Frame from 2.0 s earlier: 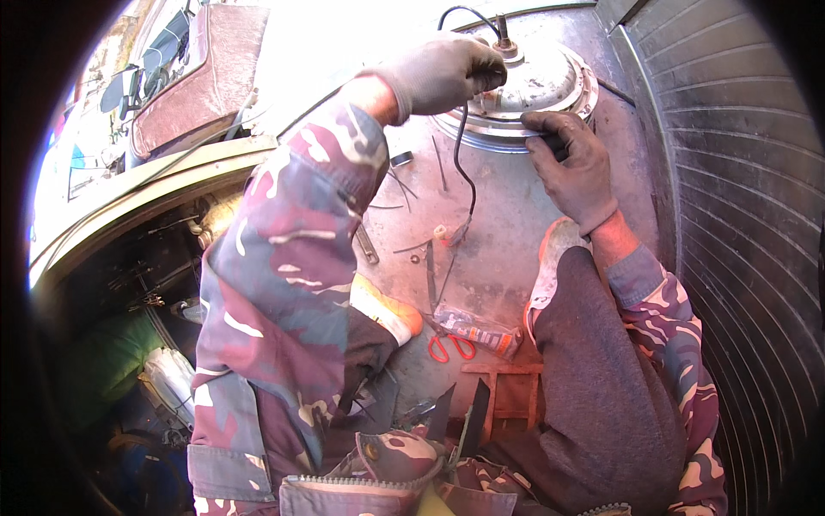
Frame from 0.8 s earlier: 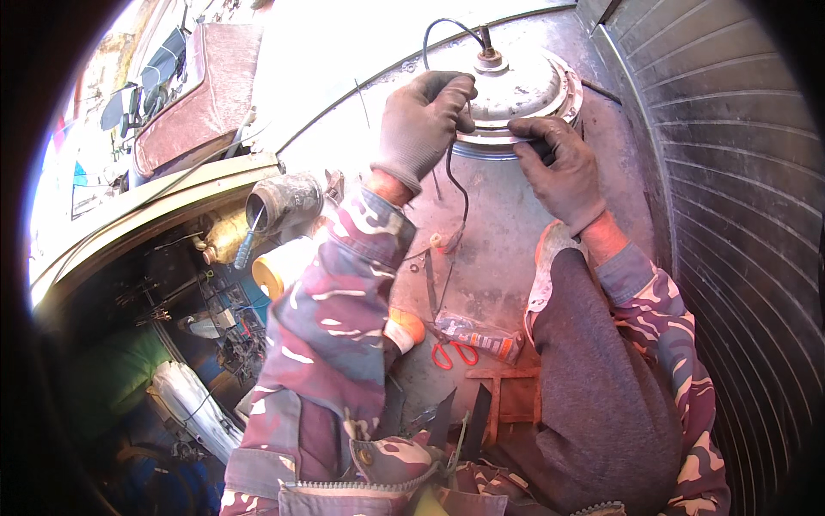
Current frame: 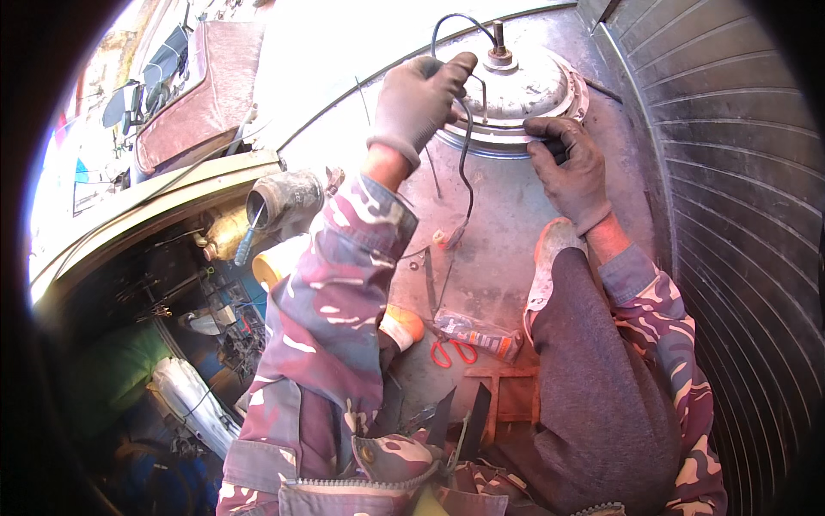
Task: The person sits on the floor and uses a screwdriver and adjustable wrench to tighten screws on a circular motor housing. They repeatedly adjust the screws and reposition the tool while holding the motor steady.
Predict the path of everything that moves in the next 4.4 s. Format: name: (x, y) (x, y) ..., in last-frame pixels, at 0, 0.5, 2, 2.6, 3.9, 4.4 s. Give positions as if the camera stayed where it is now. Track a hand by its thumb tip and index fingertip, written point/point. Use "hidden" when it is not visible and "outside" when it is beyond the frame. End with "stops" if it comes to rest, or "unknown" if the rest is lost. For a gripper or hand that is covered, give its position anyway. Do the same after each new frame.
round silver motor housing with cable: (513, 97) (512, 98) (503, 98) (494, 100) (491, 94) (491, 94)
L-shaped hex key: (483, 95) hidden (447, 114) stops
small metal screw: hidden hidden hidden hidden (493, 171) (509, 145)
left hand: (472, 62)/(462, 81) (487, 77)/(455, 87) (419, 256)/(409, 259) (420, 249)/(412, 254) (487, 180)/(484, 171) (504, 153)/(503, 142)
right hand: (531, 143)/(530, 128) (525, 143)/(522, 126) (552, 137)/(551, 119) (527, 141)/(526, 121) (503, 164)/(497, 174) (520, 144)/(508, 156)

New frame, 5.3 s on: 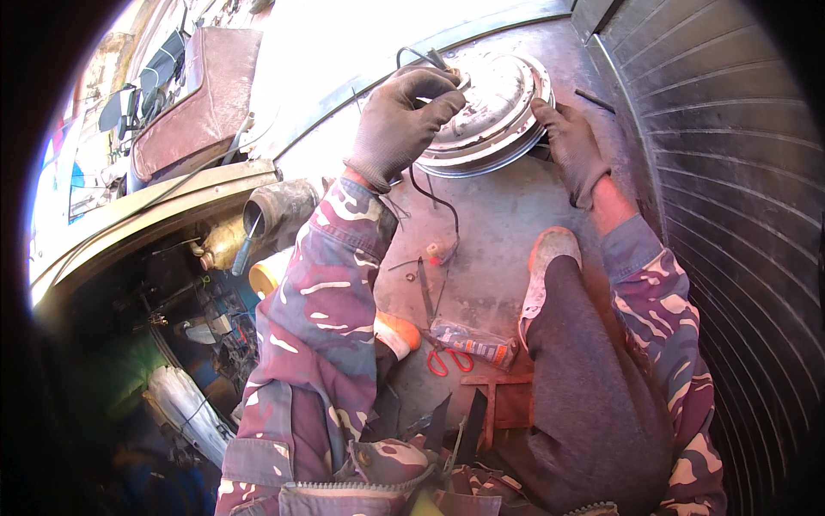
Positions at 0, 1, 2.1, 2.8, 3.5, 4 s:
round silver motor housing with cable: (480, 111) (466, 124) stops
left hand: (460, 101)/(456, 95) (465, 139)/(462, 127) (465, 162)/(469, 129) (390, 162)/(394, 155) stops
right hand: (533, 101)/(525, 108) (487, 151)/(504, 134) (498, 130)/(512, 119) (498, 106)/(520, 92) (499, 102)/(520, 94) (505, 98)/(525, 90)

